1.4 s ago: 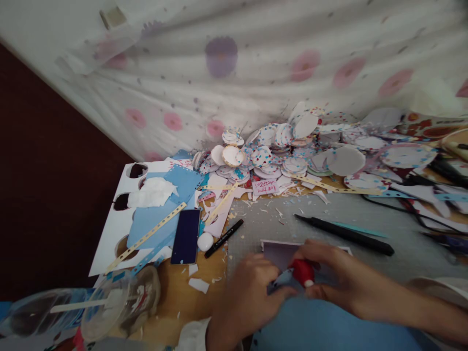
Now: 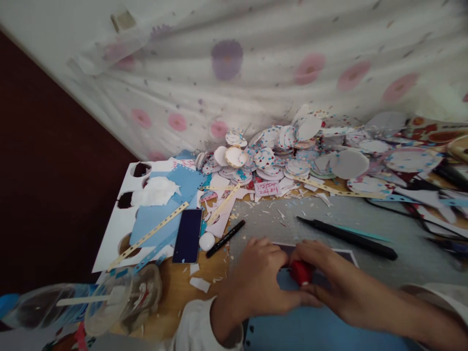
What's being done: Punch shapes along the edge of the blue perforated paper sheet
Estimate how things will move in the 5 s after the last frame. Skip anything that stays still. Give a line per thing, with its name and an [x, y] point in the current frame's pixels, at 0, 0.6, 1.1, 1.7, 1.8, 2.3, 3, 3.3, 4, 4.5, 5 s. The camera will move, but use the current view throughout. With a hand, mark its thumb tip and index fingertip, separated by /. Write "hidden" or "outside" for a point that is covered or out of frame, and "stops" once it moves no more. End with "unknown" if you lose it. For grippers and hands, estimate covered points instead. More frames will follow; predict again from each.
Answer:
blue perforated paper sheet: [322, 330] [319, 323] [317, 326] [319, 324] [319, 325] [322, 326] [322, 328] [316, 330] [310, 327] [310, 334] [307, 330]
red craft punch: [301, 273] [302, 263] [301, 272] [301, 272] [301, 271] [304, 275] [306, 275] [301, 273] [309, 280] [303, 280] [299, 273]
left hand: [324, 301]/[294, 279] [286, 278]/[278, 290] [280, 275]/[272, 291] [282, 277]/[276, 288] [282, 275]/[278, 288] [285, 278]/[282, 292] [291, 287]/[286, 286] [325, 312]/[294, 281] [292, 274]/[285, 287] [329, 333]/[292, 279] [328, 313]/[294, 278]
right hand: [304, 285]/[301, 283] [301, 278]/[294, 267] [300, 286]/[280, 260] [303, 288]/[285, 261] [303, 292]/[283, 255] [306, 296]/[303, 285] [304, 285]/[304, 281] [305, 283]/[303, 283] [306, 294]/[308, 288] [302, 292]/[306, 292] [295, 279]/[300, 281]

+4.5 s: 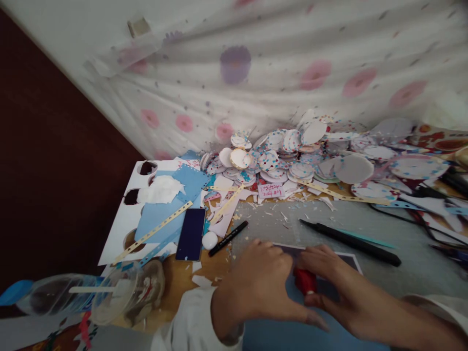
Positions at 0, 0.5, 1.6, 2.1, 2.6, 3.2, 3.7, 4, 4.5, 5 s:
blue perforated paper sheet: [311, 333] [307, 329] [303, 333] [300, 328] [303, 339] [300, 333] [297, 335] [296, 334] [291, 328] [293, 334]
left hand: [330, 332]/[293, 280] [329, 313]/[296, 278] [325, 310]/[291, 273] [297, 303]/[300, 256] [331, 319]/[301, 274] [327, 316]/[296, 271] [327, 311]/[303, 263] [334, 307]/[306, 269] [299, 291]/[299, 261] [335, 312]/[309, 257]
right hand: [304, 292]/[307, 292] [297, 279]/[302, 281] [307, 290]/[306, 290] [310, 299]/[312, 294] [308, 295]/[311, 298] [308, 293]/[309, 288] [311, 292]/[314, 291] [316, 289]/[312, 288] [309, 295]/[311, 288] [312, 291]/[300, 282]

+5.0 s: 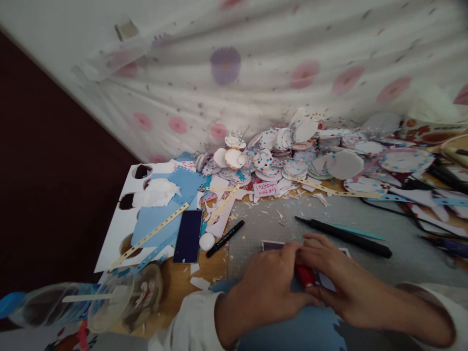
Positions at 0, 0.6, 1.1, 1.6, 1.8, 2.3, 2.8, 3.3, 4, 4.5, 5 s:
blue perforated paper sheet: [289, 331] [285, 324] [282, 322] [282, 321] [283, 324] [334, 330] [290, 317] [258, 245] [290, 313] [329, 346] [315, 320]
red craft punch: [305, 276] [309, 274] [312, 262] [324, 265] [327, 289] [422, 301] [395, 313] [300, 216] [299, 221] stops
left hand: [328, 306]/[303, 254] [289, 281]/[295, 251] [286, 281]/[293, 259] [283, 285]/[288, 279] [289, 288]/[295, 281] [255, 281]/[247, 283] [241, 251]/[237, 252] [222, 200]/[221, 205] [244, 258]/[242, 254] [256, 258]/[254, 240] [279, 256]/[280, 249]
right hand: [307, 287]/[296, 278] [309, 290]/[306, 282] [312, 275]/[305, 264] [326, 283]/[308, 255] [330, 310]/[305, 270] [419, 313]/[391, 280] [397, 325]/[365, 294] [294, 221]/[289, 219] [319, 241]/[308, 225] [304, 241]/[297, 246] [303, 253]/[289, 249]

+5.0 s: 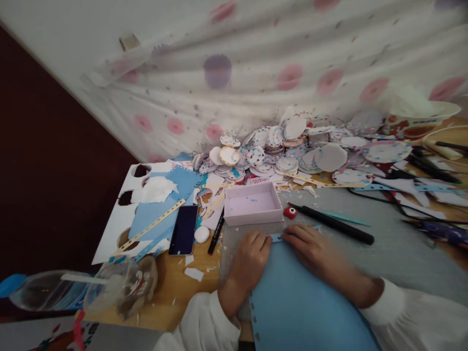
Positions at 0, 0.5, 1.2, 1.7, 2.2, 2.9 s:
blue perforated paper sheet: [303, 304] [290, 273] [286, 264] [298, 287] [291, 298] [246, 300]
left hand: [269, 244]/[271, 238] [275, 255]/[272, 235] [279, 275]/[257, 232] [278, 288]/[253, 236] [276, 292]/[263, 239] [275, 277]/[262, 253]
right hand: [293, 241]/[280, 239] [290, 250]/[278, 235] [314, 264]/[301, 230] [314, 252]/[302, 225] [318, 283]/[312, 248] [333, 290]/[313, 274]

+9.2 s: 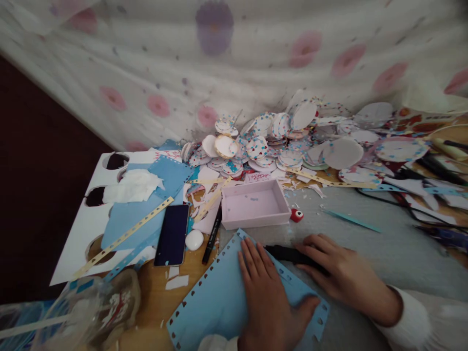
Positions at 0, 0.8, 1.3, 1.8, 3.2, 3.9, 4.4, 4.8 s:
blue perforated paper sheet: [238, 307] [245, 305] [249, 301] [249, 301] hidden [309, 319] [325, 289] [318, 280]
red craft punch: [296, 214] [296, 214] [296, 214] [296, 214] [296, 218] [303, 227] [311, 238] [294, 236]
shallow pale pink box: [254, 204] [254, 204] [254, 204] [254, 204] [256, 208] [283, 231] stops
long black utility knife: [300, 257] [277, 243] [331, 238] [393, 232] stops
blue punched paper strip: hidden hidden [229, 254] [187, 206] [190, 208] stops
left hand: [320, 296]/[259, 245] [322, 299]/[263, 252] [233, 257]/[238, 254] [192, 203]/[177, 185] [237, 277]/[226, 258] [241, 301]/[233, 283] [273, 256]/[264, 280] [271, 247]/[270, 265]
right hand: [301, 261]/[294, 251] [275, 248]/[271, 238] unknown

